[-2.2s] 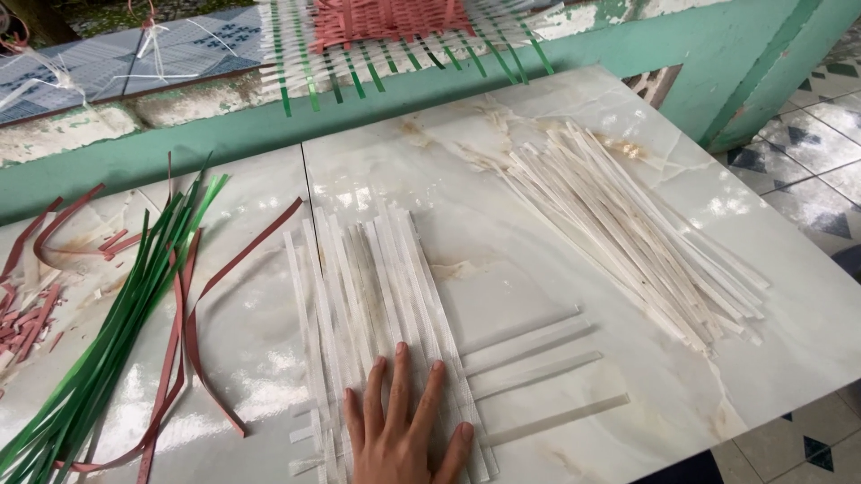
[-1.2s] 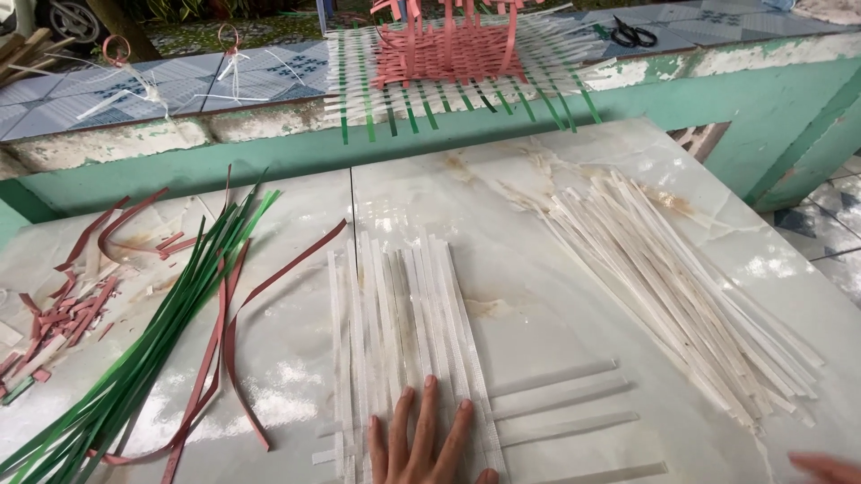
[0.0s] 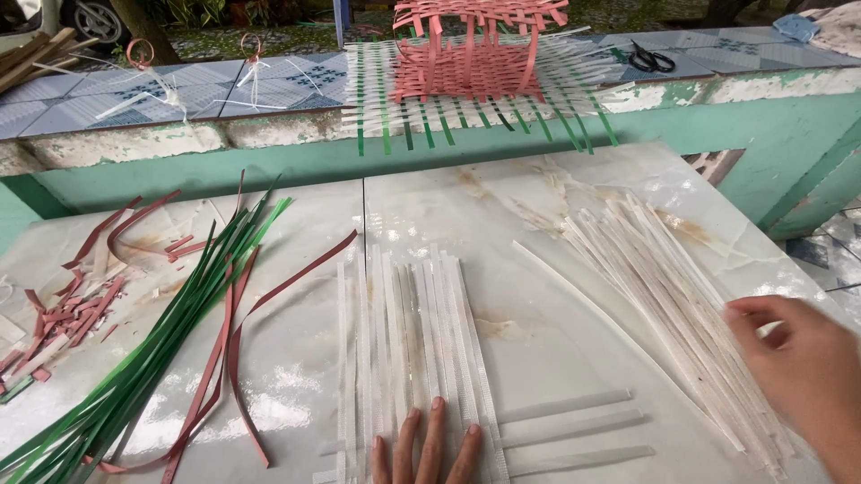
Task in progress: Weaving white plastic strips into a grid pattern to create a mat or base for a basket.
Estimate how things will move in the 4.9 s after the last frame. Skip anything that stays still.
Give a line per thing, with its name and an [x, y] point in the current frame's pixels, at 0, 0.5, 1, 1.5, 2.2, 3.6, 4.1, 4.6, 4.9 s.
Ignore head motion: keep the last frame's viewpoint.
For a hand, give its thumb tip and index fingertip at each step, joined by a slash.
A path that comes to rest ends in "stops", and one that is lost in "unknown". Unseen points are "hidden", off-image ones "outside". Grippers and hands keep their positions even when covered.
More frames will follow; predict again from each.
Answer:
white plastic strip: hidden [748, 336] [650, 308] [533, 274] [518, 315] [525, 343] [517, 369] [527, 371] [530, 378]
left hand: [472, 459]/[472, 425] [477, 459]/[473, 425] [501, 477]/[476, 423] [493, 465]/[483, 426] [496, 473]/[482, 429] outside/[483, 429] outside/[488, 431] outside/[491, 436] outside/[489, 437]
right hand: [729, 317]/[730, 317] [756, 339]/[758, 343] unknown

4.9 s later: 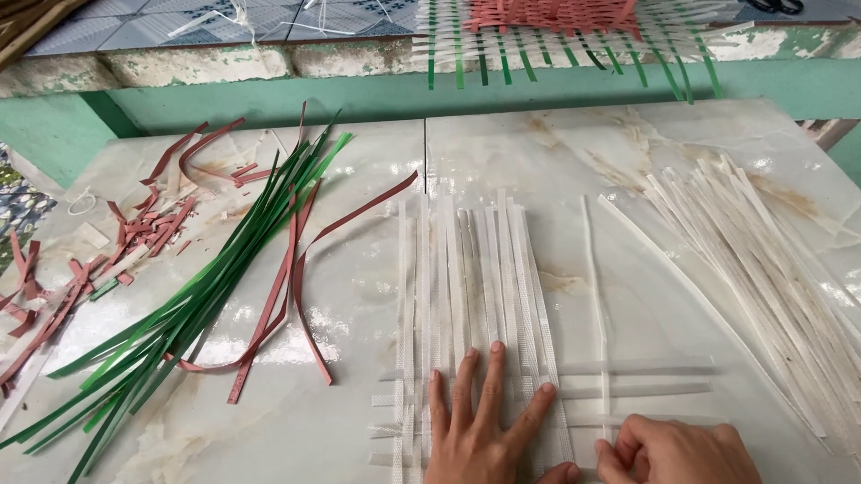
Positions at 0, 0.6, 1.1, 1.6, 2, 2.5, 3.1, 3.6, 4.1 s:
white plastic strip: [600, 332] [582, 340] [569, 337] [549, 332] [550, 324] stops
white plastic strip: [717, 312] [717, 312] [717, 312] [717, 312] [717, 312] [837, 301] [768, 153] [663, 157] [645, 156]
left hand: [583, 466]/[551, 384] [576, 458]/[550, 385] [568, 454]/[549, 384] [566, 453]/[548, 385] [552, 413]/[552, 374] [558, 405]/[551, 374] [586, 439]/[552, 373] [551, 406]/[551, 374] [560, 418]/[550, 373]
right hand: [600, 449]/[638, 477] [626, 446]/[641, 365] [585, 481]/[576, 351] [567, 479]/[553, 351] [750, 347]/[752, 320] [771, 338]/[768, 346] [648, 275]/[638, 266] [612, 280]/[595, 282] [611, 290]/[599, 298]

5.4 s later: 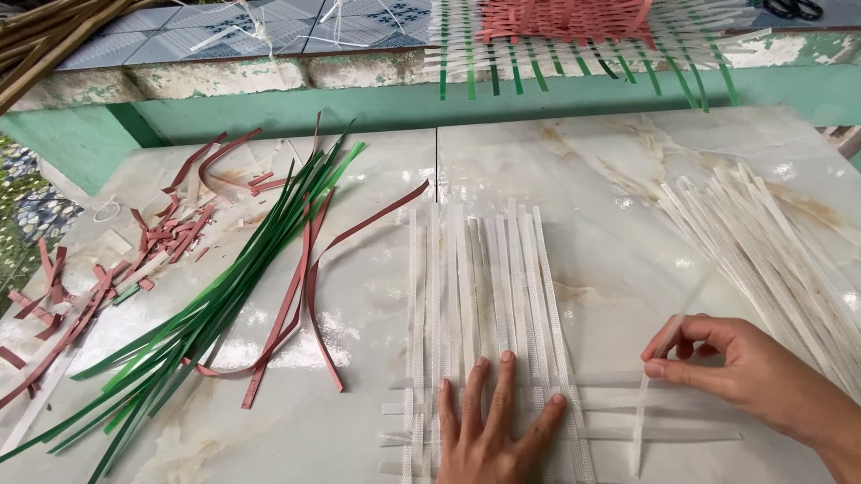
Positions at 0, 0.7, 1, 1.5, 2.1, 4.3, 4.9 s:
white plastic strip: [665, 346] [691, 343] [697, 340] [728, 349] [721, 307] hidden [601, 372]
left hand: [592, 480]/[559, 391] outside/[562, 393] outside/[563, 393] outside/[561, 391] outside/[561, 392] outside/[567, 399] outside/[566, 402]
right hand: [646, 366]/[650, 374] [644, 384]/[646, 392] [655, 384]/[652, 390] [700, 379]/[692, 379] [692, 388]/[689, 392] unknown

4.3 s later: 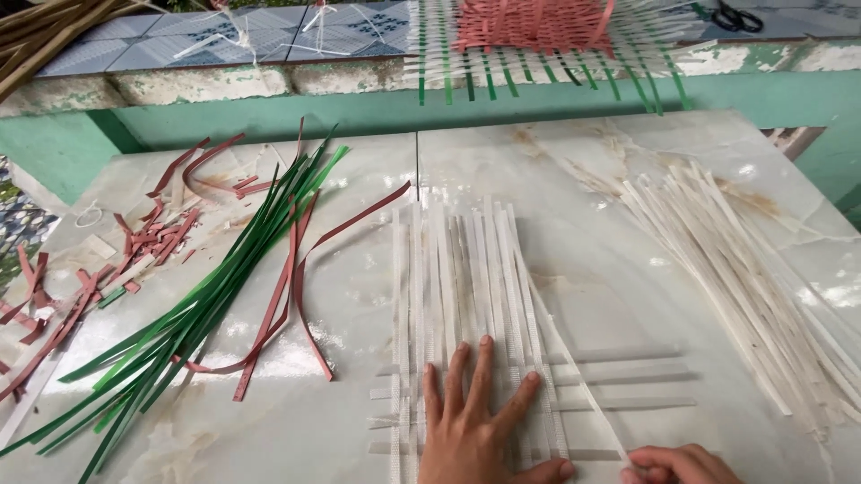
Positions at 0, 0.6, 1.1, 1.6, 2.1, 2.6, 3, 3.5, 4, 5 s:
white plastic strip: hidden [570, 354] [591, 362] [592, 352] [573, 357] [548, 347] [547, 344] [549, 344] [546, 323] [546, 323]
left hand: [571, 469]/[537, 373] [570, 469]/[537, 376] [571, 470]/[538, 377] [570, 471]/[536, 376] [569, 469]/[535, 375] [569, 468]/[536, 375] [573, 478]/[538, 375] [569, 462]/[540, 376] [475, 429]/[505, 368] [496, 397]/[488, 399]

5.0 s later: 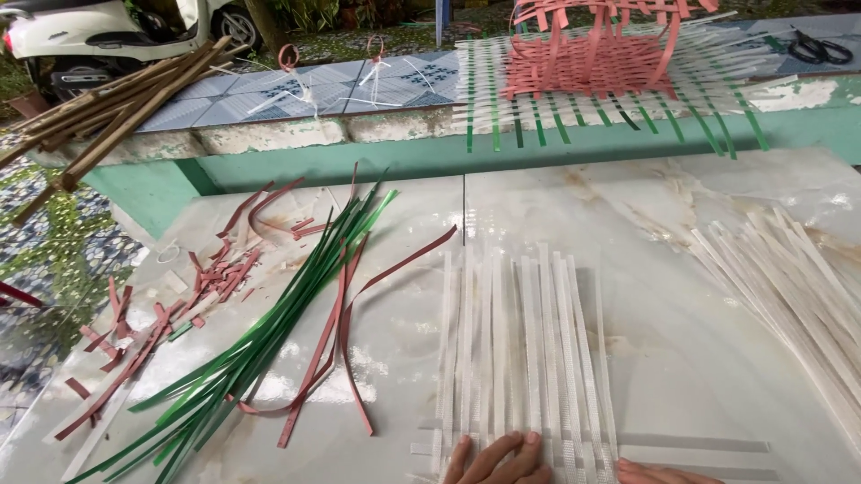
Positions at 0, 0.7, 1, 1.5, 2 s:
woven white strip mat: [525, 390] [530, 403] [530, 403] [530, 403] [532, 419]
left hand: [553, 474]/[543, 477] [389, 467]/[421, 405] outside/[435, 413] outside/[395, 452] outside/[390, 467]
right hand: outside/[615, 458] outside/[672, 426] outside/[646, 413] outside/[662, 461] outside/[678, 457]

